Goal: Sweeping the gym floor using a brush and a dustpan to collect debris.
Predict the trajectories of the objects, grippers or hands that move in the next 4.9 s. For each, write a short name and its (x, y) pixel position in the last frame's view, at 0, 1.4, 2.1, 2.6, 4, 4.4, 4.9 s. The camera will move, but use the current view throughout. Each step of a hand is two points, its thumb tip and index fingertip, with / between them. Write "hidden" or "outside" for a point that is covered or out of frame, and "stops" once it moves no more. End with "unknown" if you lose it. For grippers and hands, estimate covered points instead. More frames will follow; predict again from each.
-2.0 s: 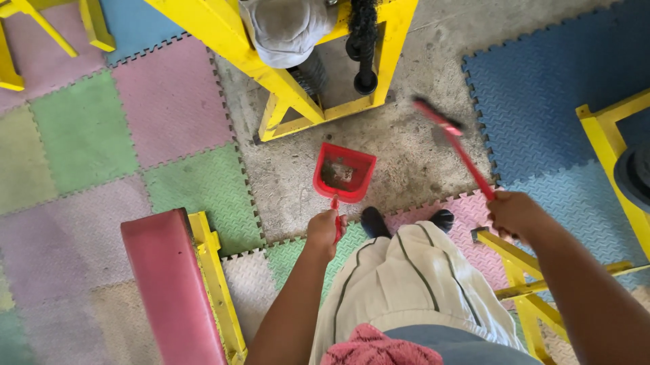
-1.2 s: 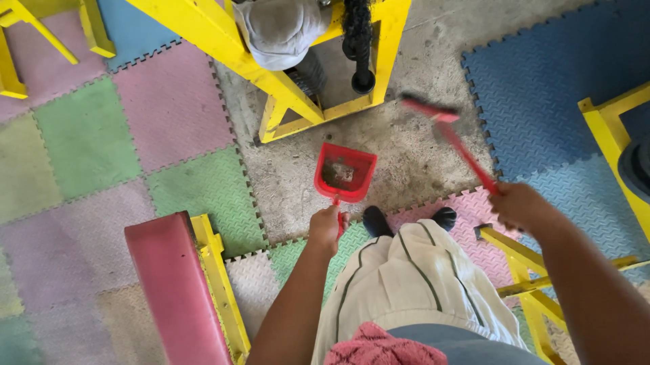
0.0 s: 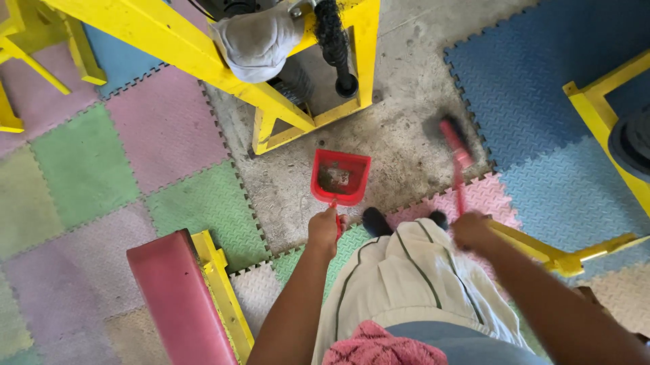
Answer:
red long-handled dustpan: (339, 177) (347, 201) (327, 206) (299, 201) (297, 208) (289, 214) (256, 197)
red broom with black bristles: (458, 170) (430, 224) (391, 232) (420, 206) (332, 236) (364, 212) (388, 189)
left hand: (334, 207)/(339, 217) (332, 243)/(340, 247) (298, 242)/(307, 247) (282, 241)/(287, 250) (302, 238)/(303, 241) (276, 249)/(279, 256) (256, 218)/(260, 227)
right hand: (457, 235)/(457, 233) (474, 259)/(477, 272) (426, 264)/(422, 269) (430, 276)/(433, 281) (359, 293)/(361, 288) (393, 285)/(392, 280) (412, 252)/(414, 251)

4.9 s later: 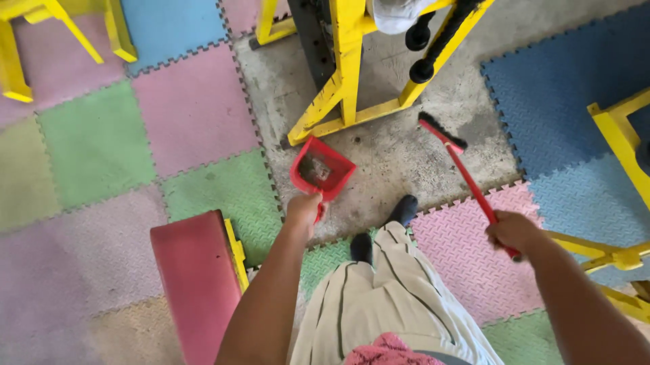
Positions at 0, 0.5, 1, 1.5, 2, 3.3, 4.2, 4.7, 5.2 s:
red long-handled dustpan: (322, 169) (319, 160) (319, 168) (317, 164) (312, 167) (317, 180) (315, 179) (305, 179) (313, 162)
red broom with black bristles: (462, 169) (444, 153) (411, 167) (391, 163) (404, 159) (361, 209) (368, 198) (440, 169) (390, 164)
left hand: (320, 191)/(322, 201) (324, 207)/(325, 215) (313, 182)/(312, 187) (303, 178)/(303, 186) (314, 180)/(314, 181) (315, 200)/(312, 211) (324, 207)/(322, 221) (278, 192)/(283, 205) (296, 171)/(294, 181)
right hand: (487, 232)/(488, 231) (442, 206)/(448, 210) (456, 226)/(451, 218) (430, 221)/(432, 215) (444, 214)/(442, 209) (384, 265)/(384, 259) (400, 252)/(404, 251) (460, 218)/(460, 214) (424, 225)/(427, 221)

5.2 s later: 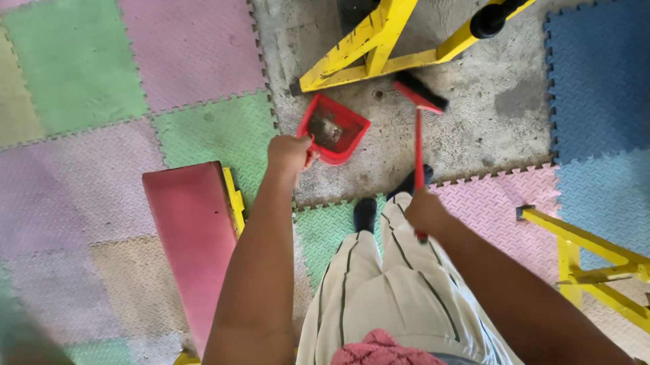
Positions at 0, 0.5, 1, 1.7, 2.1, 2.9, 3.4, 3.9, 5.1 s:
red long-handled dustpan: (332, 129) (328, 134) (329, 137) (305, 164) (263, 179) (287, 202) (288, 207) (272, 193) (248, 176)
red broom with black bristles: (418, 137) (453, 147) (373, 161) (353, 178) (323, 173) (309, 156) (321, 168) (369, 162) (364, 194)
left hand: (311, 137)/(308, 149) (311, 143)/(307, 155) (314, 152)/(313, 163) (264, 247)/(274, 251) (268, 270)/(277, 270) (288, 293)/(300, 295) (283, 293)/(294, 295) (266, 282)/(278, 283) (253, 268)/(264, 268)
right hand: (445, 212)/(448, 207) (476, 210)/(476, 203) (427, 225)/(427, 220) (412, 241)/(411, 228) (396, 222)/(388, 219) (357, 179)/(361, 188) (385, 193)/(384, 195) (448, 195)/(447, 205) (444, 233)/(433, 216)

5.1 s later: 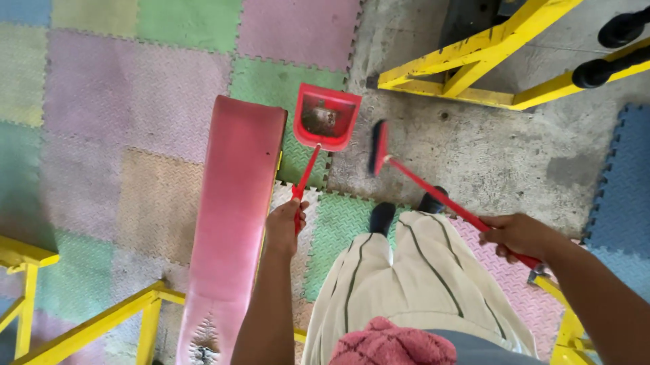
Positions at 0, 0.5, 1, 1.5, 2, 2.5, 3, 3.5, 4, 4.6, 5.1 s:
red long-handled dustpan: (326, 119) (326, 112) (350, 137) (382, 159) (379, 156) (378, 154) (377, 159) (386, 162) (439, 145) (455, 161) (452, 161)
red broom with black bristles: (416, 179) (421, 185) (479, 167) (534, 182) (435, 188) (424, 147) (491, 163) (414, 195) (556, 222) (469, 205) (516, 229)
left hand: (295, 201)/(302, 207) (293, 198)/(300, 202) (308, 207)/(312, 215) (355, 184)/(350, 203) (360, 174)/(355, 188) (360, 174)/(358, 193) (363, 179)/(361, 190) (366, 185)/(363, 198) (396, 186)/(389, 194) (427, 177)/(419, 185) (426, 189)/(418, 197)
right hand: (482, 237)/(474, 222) (494, 227)/(487, 218) (562, 230)/(560, 214) (526, 217)/(529, 229) (486, 256)/(481, 249) (458, 214)/(458, 212) (535, 241)/(530, 228) (424, 254)/(427, 245) (549, 285)/(551, 281) (480, 287)/(479, 271) (490, 284)/(491, 285)

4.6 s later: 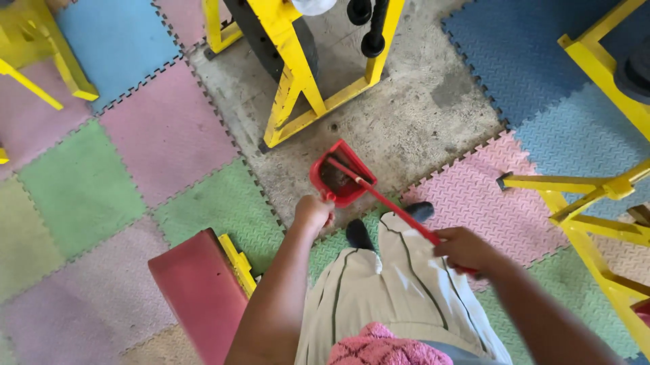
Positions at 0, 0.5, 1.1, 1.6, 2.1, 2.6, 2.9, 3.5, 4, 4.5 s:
red long-handled dustpan: (341, 174) (338, 178) (315, 186) (273, 200) (237, 195) (195, 200) (155, 195) (98, 182) (72, 170) (6, 150)
red broom with black bristles: (379, 197) (438, 176) (347, 184) (280, 193) (249, 145) (218, 147) (167, 147) (123, 132) (82, 106) (71, 89)
left hand: (333, 201)/(332, 213) (340, 212)/(339, 222) (290, 245)/(296, 250) (264, 255)/(271, 260) (250, 240)/(258, 242) (216, 250)/(224, 252) (174, 249)/(181, 250) (128, 240)/(137, 243) (94, 211)/(100, 212) (53, 200)/(62, 201)
right hand: (435, 254)/(429, 239) (458, 232)/(459, 232) (419, 240)/(402, 226) (363, 220)/(350, 205) (334, 158)/(326, 153) (287, 146)/(286, 144) (234, 155)/(236, 154) (185, 149)/(188, 148) (134, 106)/(138, 104) (121, 88)/(127, 90)

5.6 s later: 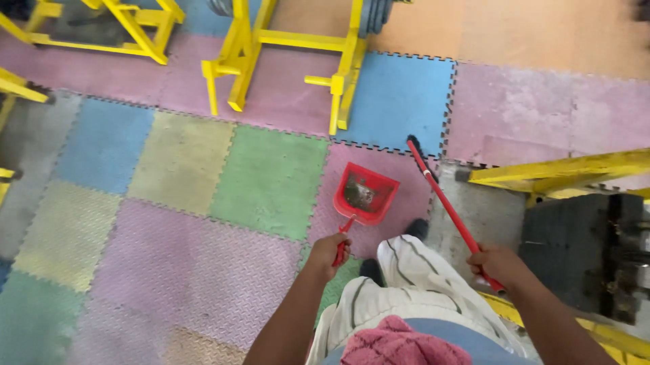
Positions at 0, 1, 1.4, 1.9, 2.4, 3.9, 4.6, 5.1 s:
red long-handled dustpan: (366, 194) (359, 168) (360, 162) (353, 173) (340, 193) (327, 203) (331, 208) (327, 211)
red broom with black bristles: (442, 198) (468, 130) (398, 185) (436, 128) (385, 209) (450, 166) (402, 184) (362, 226)
left hand: (343, 234)/(346, 240) (356, 191)/(361, 197) (362, 183)/(366, 188) (343, 212)/(348, 218) (332, 221)/(335, 226) (331, 238)/(331, 247) (332, 240)/(334, 246) (334, 245)/(335, 251)
right hand: (468, 258)/(470, 261) (487, 169)/(489, 174) (429, 239)/(430, 236) (476, 169)/(476, 172) (447, 252)/(444, 254) (470, 210)/(473, 208) (467, 228)/(464, 226) (398, 265)/(397, 266)

